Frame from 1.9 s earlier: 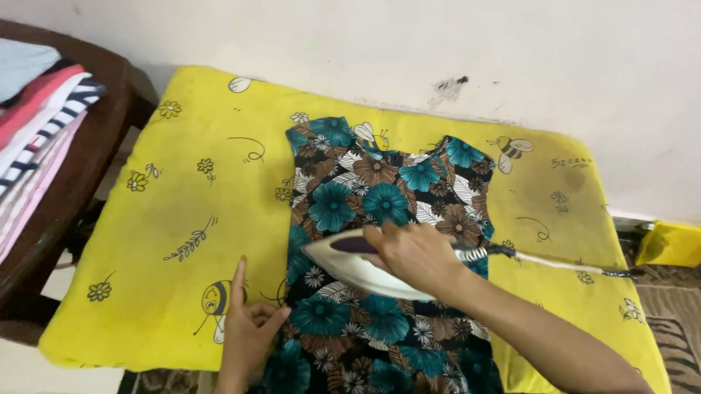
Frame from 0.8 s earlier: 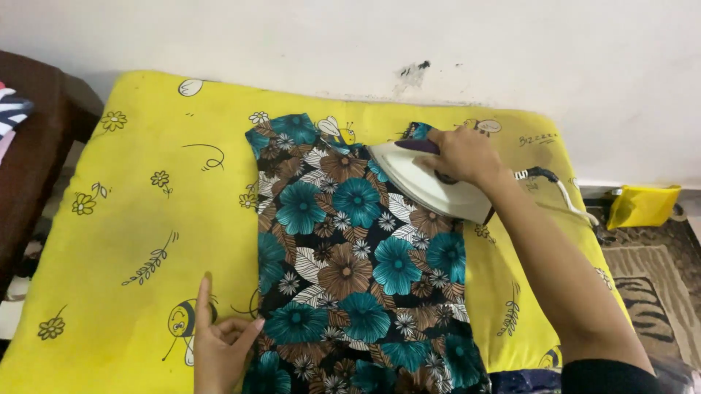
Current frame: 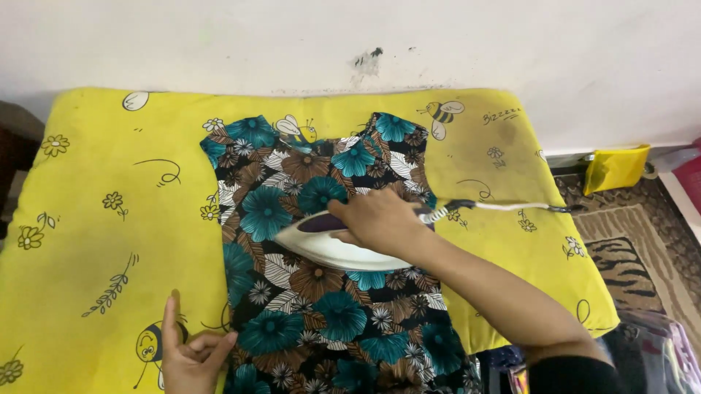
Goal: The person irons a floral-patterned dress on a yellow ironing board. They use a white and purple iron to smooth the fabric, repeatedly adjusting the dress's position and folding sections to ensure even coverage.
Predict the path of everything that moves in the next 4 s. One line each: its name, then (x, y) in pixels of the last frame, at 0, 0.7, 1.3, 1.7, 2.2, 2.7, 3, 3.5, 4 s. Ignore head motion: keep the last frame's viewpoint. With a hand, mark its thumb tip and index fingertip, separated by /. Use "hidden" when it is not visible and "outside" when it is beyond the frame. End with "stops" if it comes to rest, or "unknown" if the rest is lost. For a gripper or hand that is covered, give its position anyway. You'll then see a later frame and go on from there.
white and purple iron: (350, 240) (377, 182) (375, 186) (411, 252) (421, 259) (402, 220) (441, 270) (316, 276) (373, 270)
left hand: (234, 335)/(169, 298) (401, 321)/(407, 271) (454, 349)/(439, 291) (447, 375)/(446, 321) (447, 378)/(444, 322) (443, 389)/(450, 346) (252, 311)/(232, 290) (230, 331)/(183, 307) (232, 283)/(176, 262)
right hand: (332, 234)/(344, 216) (466, 181)/(466, 206) (370, 182)/(380, 148) (380, 258)/(416, 240) (395, 268)/(419, 244) (370, 223)/(396, 201) (414, 280)/(447, 261) (272, 293)/(309, 273) (344, 287)/(365, 260)

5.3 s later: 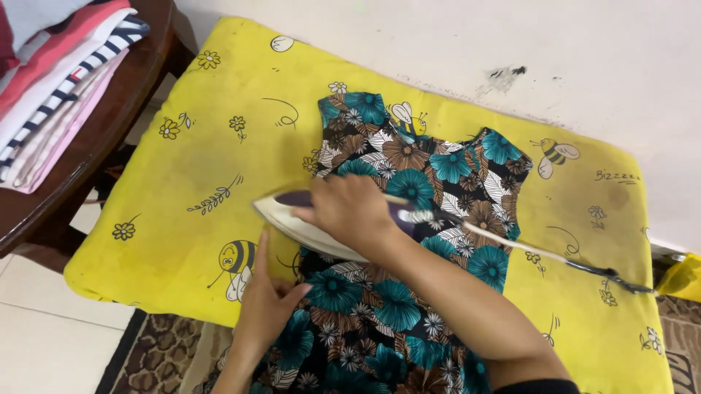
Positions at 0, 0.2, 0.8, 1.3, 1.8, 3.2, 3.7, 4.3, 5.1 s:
white and purple iron: (334, 224) (345, 243) (350, 214) (392, 165) (514, 196) (403, 267) (446, 208) (489, 263) (562, 278)
left hand: (311, 287)/(260, 231) (299, 286)/(242, 234) (297, 288)/(243, 239) (296, 287)/(239, 237) (296, 289)/(241, 236) (294, 292)/(236, 240) stops
right hand: (287, 210)/(328, 201) (320, 246)/(353, 228) (334, 234)/(365, 219) (376, 140)/(397, 158) (483, 177)/(519, 176) (325, 241)/(352, 232) (374, 186)/(410, 195) (403, 275)/(426, 269) (470, 263)/(502, 269)

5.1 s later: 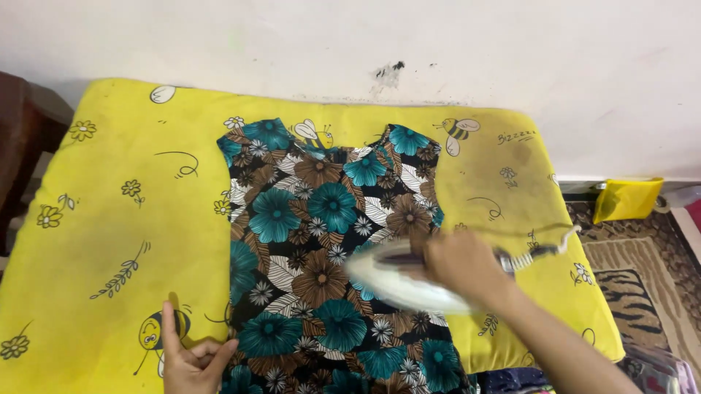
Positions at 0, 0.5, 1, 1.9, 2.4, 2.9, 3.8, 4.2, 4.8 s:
white and purple iron: (422, 277) (520, 190) (520, 127) stops
teal and brown floral dress: (334, 317) (334, 317) (334, 317) (292, 325) (333, 287) (363, 259) (331, 284) (344, 335) (349, 319)
left hand: (233, 343)/(162, 307) (231, 339)/(161, 303) (234, 340)/(171, 303) (160, 190)/(181, 187) unknown
right hand: (400, 261)/(433, 256) (501, 174)/(520, 163) (451, 179)/(472, 174) outside/(416, 385) unknown

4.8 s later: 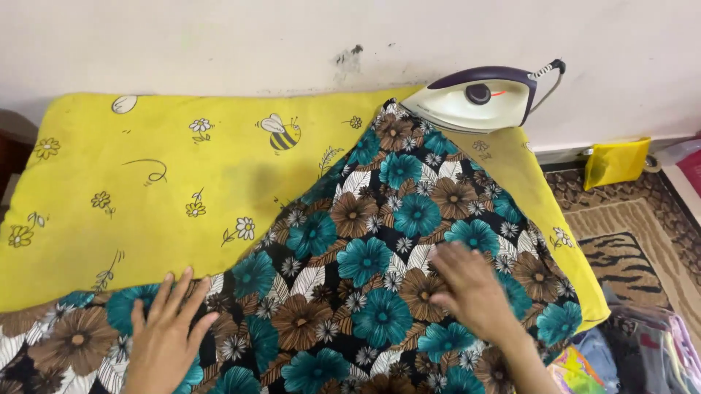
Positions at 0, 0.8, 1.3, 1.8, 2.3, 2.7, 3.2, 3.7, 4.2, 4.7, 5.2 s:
teal and brown floral dress: (334, 306) (341, 301) (344, 293) (344, 293) (345, 295) (343, 293) (344, 292) (334, 293) (353, 306) (353, 318) (354, 320)
left hand: (214, 320)/(206, 279) (228, 290)/(215, 266) (244, 285)/(231, 279) (243, 280)/(232, 278) (244, 280)/(234, 282) (237, 283)/(228, 287) (235, 283)/(225, 290) (218, 301)/(206, 299) (245, 294)/(238, 298) stops
right hand: (452, 289)/(460, 258) (510, 217)/(523, 224) (523, 123)/(530, 95) (431, 110)/(450, 130) (467, 144)/(469, 155) (419, 101)/(423, 110) (443, 97)/(442, 87) (421, 102)/(420, 104) (536, 237)/(556, 248) (463, 161)/(483, 169) (495, 184)/(501, 190)

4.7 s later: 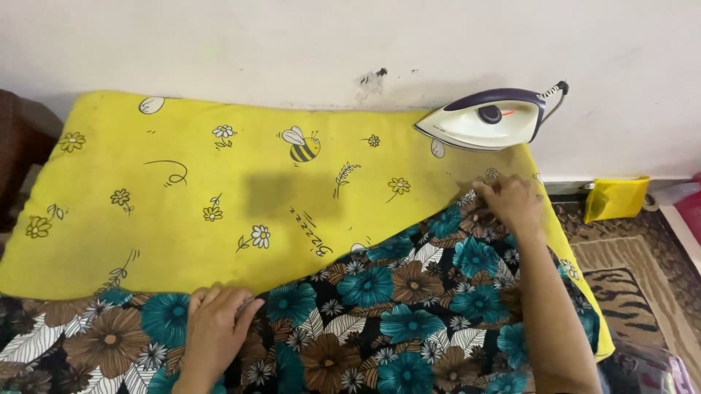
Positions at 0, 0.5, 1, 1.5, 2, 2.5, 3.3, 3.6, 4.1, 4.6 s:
teal and brown floral dress: (361, 334) (363, 335) (363, 328) (363, 329) (359, 323) (364, 323) (352, 311) (353, 309) (416, 293) (390, 303)
left hand: (261, 304)/(254, 305) (260, 304)/(251, 304) (259, 304)/(250, 305) (259, 305)/(250, 306) (257, 302)/(248, 304) (278, 288)/(268, 295) (265, 252)/(251, 254) (354, 217)/(344, 211) (470, 148)/(463, 147) (481, 190)/(479, 173)
right hand: (478, 186)/(496, 195) (509, 210)/(514, 217) (509, 186)/(492, 176) (483, 203)/(461, 190) (496, 158)/(493, 153) (480, 158)/(488, 162) (478, 151)/(479, 163) (513, 238)/(529, 237) (543, 245)/(559, 224) (490, 220)/(497, 191)

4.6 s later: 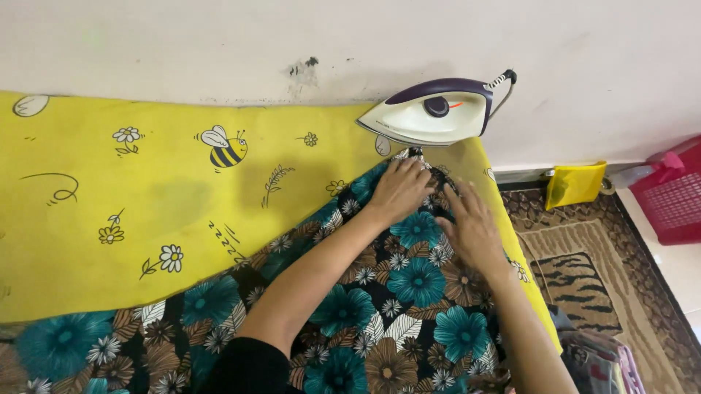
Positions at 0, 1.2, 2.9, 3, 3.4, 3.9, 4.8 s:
white and purple iron: (432, 113) (510, 186) (444, 248) stops
teal and brown floral dress: (340, 317) (340, 317) (340, 317) (340, 317) (287, 326) (280, 336) (275, 327)
left hand: (428, 188)/(426, 170) (231, 278)/(220, 281) unknown
right hand: (435, 222)/(442, 190) (505, 161)/(530, 157) (423, 179)/(450, 211) (415, 144)/(435, 163) (404, 145)/(425, 155) (421, 133)/(426, 135) (425, 139)/(432, 139)

